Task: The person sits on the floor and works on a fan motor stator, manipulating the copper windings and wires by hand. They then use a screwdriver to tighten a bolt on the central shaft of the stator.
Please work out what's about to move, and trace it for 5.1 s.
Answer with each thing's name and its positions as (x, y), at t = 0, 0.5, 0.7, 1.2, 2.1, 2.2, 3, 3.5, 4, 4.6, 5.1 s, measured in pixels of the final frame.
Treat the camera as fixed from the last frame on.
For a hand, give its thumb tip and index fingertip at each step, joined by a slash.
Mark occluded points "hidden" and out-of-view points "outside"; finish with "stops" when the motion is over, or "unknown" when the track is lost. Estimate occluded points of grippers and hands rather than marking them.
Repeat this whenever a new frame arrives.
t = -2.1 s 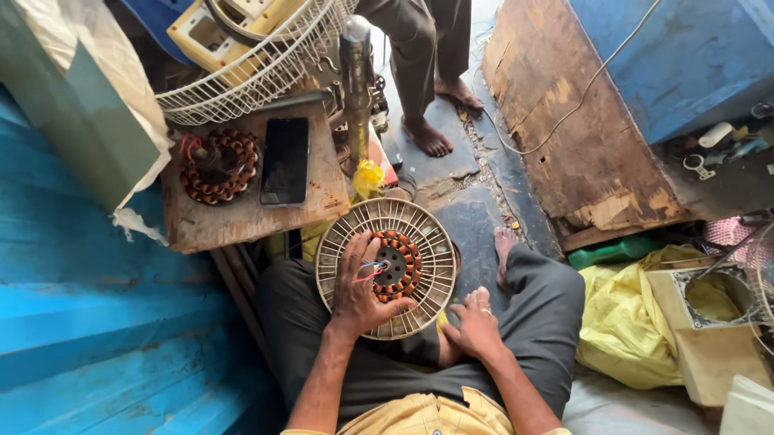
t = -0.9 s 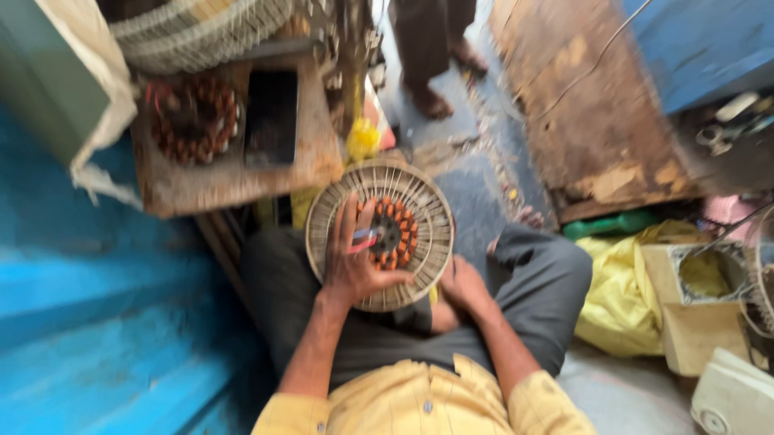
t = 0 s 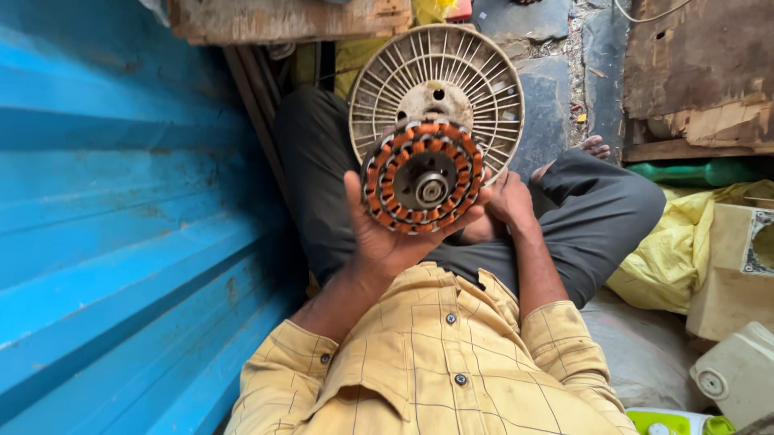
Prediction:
copper-wound fan motor stator: (423, 176) (422, 172) (425, 175) (429, 179) (426, 175) (428, 177) (425, 136) (433, 120) (436, 114) stops
left hand: (343, 176)/(434, 148) (352, 179)/(436, 150) (349, 183)/(439, 159) (350, 190)/(445, 166) (374, 172)/(439, 164) (375, 172)/(440, 166) (443, 190)/(408, 120) (452, 165)/(425, 87) (460, 170)/(424, 72) (460, 163)/(424, 67) (456, 158)/(421, 69)
right hand: (493, 166)/(496, 171) (482, 175)/(496, 168) (480, 176)/(496, 170) (489, 174)/(496, 173) (484, 186)/(505, 184) (484, 186)/(506, 184) (477, 183)/(500, 183) (496, 172)/(500, 183) (503, 165)/(550, 140) (484, 133)/(533, 91) (476, 142)/(523, 100)

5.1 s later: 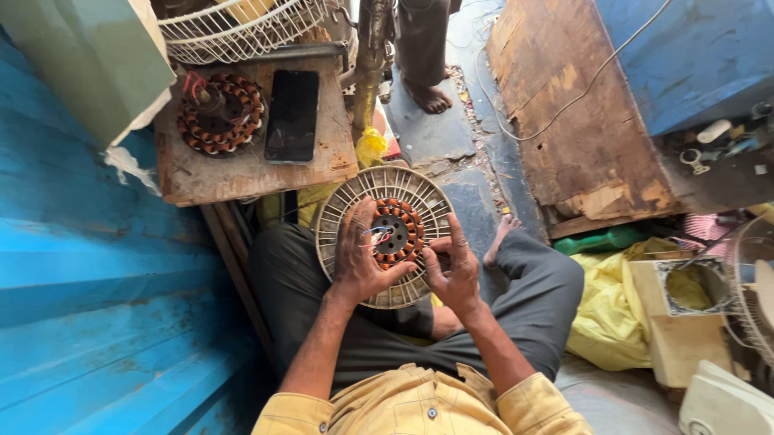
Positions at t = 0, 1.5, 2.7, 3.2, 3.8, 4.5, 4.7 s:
left hand: (413, 267)/(372, 203) (400, 258)/(362, 200) (406, 271)/(363, 203) (408, 268)/(363, 201) (413, 269)/(370, 202) (361, 204)/(363, 182) (385, 197)/(386, 188)
right hand: (427, 251)/(455, 214) (449, 348)/(397, 235) (416, 291)/(448, 253) (435, 291)/(454, 275) (436, 274)/(452, 266) (442, 293)/(467, 262) (445, 285)/(465, 267)

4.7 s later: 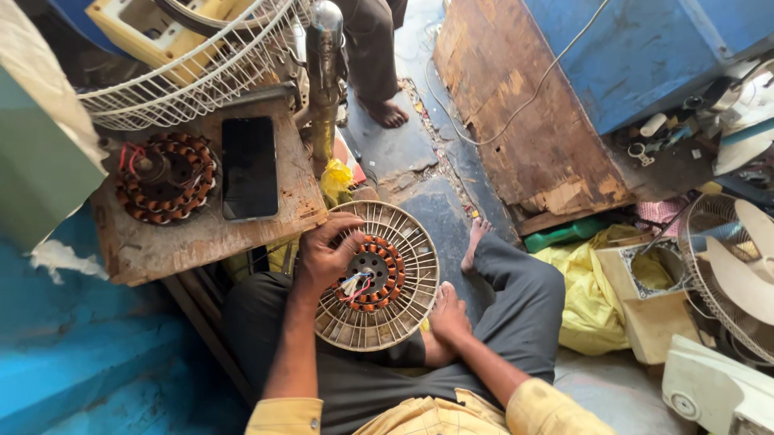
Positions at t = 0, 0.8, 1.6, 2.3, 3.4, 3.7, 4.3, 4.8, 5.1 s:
left hand: (361, 234)/(360, 223) (365, 244)/(357, 231) (350, 237)/(355, 232) (344, 242)/(355, 237) (335, 250)/(342, 239) (340, 249)/(343, 238) (340, 251)/(344, 247) stops
right hand: (430, 302)/(446, 280) (410, 286)/(415, 285) (457, 264)/(459, 254) (362, 328)/(397, 249) (358, 329)/(395, 251) (359, 330)/(395, 250) (360, 330)/(395, 252) (374, 325)/(388, 264) (383, 326)/(387, 298)

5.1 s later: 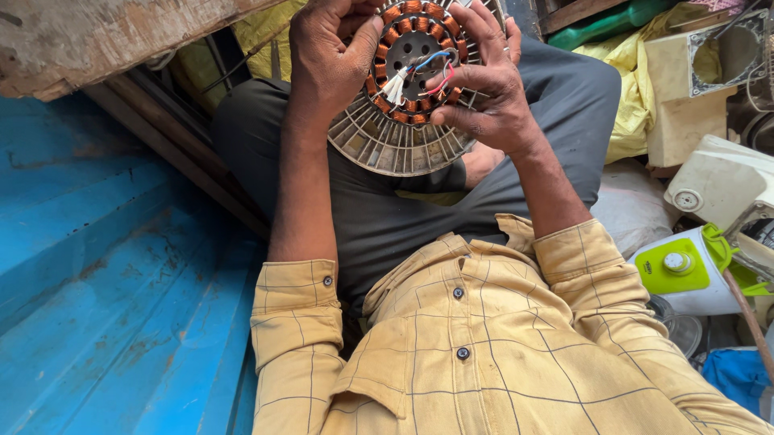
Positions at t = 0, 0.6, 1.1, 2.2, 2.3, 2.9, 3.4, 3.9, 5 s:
left hand: (381, 16)/(382, 3) (379, 18)/(383, 7) (404, 33)/(396, 5) (399, 18)/(404, 11) (399, 18)/(404, 13) (396, 14)/(397, 14) (382, 19)/(383, 18) (379, 17)/(385, 2) (373, 144)/(369, 110)
right hand: (433, 127)/(435, 90) (449, 84)/(445, 62) (444, 85)/(447, 80) (441, 82)/(457, 19) (442, 82)/(458, 19) (465, 66)/(478, 15) (450, 85)/(463, 31) (413, 141)/(434, 40) (414, 129)/(445, 35)

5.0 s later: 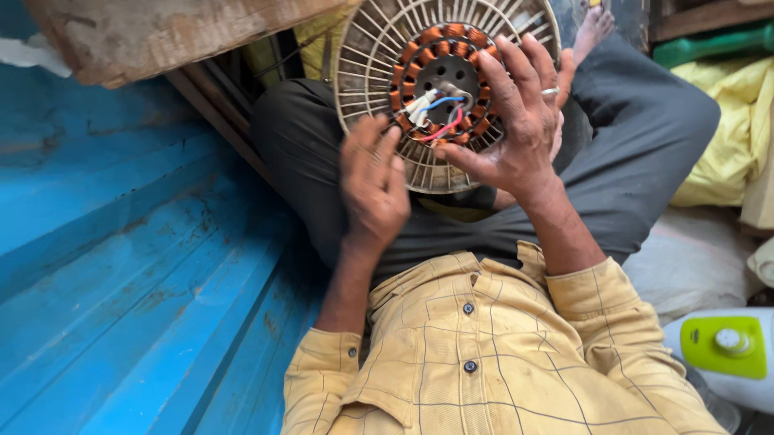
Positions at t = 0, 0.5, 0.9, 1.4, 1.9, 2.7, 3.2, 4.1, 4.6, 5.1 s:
left hand: (393, 156)/(392, 124) (401, 152)/(388, 118) (416, 137)/(391, 85) (391, 117)/(390, 95) (381, 94)/(384, 64) (406, 72)/(410, 27) (417, 62)/(432, 17) (398, 67)/(401, 18) (397, 63)/(396, 14) (387, 64)/(382, 16)
right hand: (434, 149)/(485, 58) (440, 144)/(500, 47) (442, 144)/(500, 48) (437, 146)/(501, 42) (436, 146)/(500, 42) (436, 145)/(496, 45) (435, 147)/(494, 46) (433, 153)/(503, 33) (442, 157)/(509, 47) (477, 156)/(578, 46)

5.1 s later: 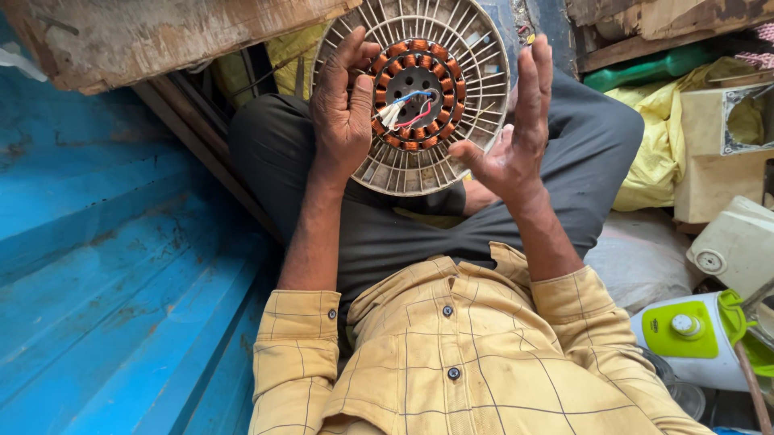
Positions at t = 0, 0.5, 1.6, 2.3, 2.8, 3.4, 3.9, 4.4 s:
copper-wound fan motor stator: (414, 95) (411, 92) (416, 92) (413, 93) (409, 90) (453, 162) (444, 115) (429, 93)
left hand: (363, 76)/(358, 34) (363, 75)/(357, 31) (362, 73)/(357, 33) (390, 107)/(362, 30) (359, 86)/(343, 35) (315, 82)/(329, 48) (425, 173)/(365, 68) (478, 138)/(395, 58)
right hand: (448, 153)/(522, 55) (392, 158)/(427, 38) (467, 101)/(447, 26) (452, 97)/(438, 37) (392, 106)/(418, 33) (486, 128)/(402, 111) (490, 56)/(421, 74) (477, 104)/(478, 68)

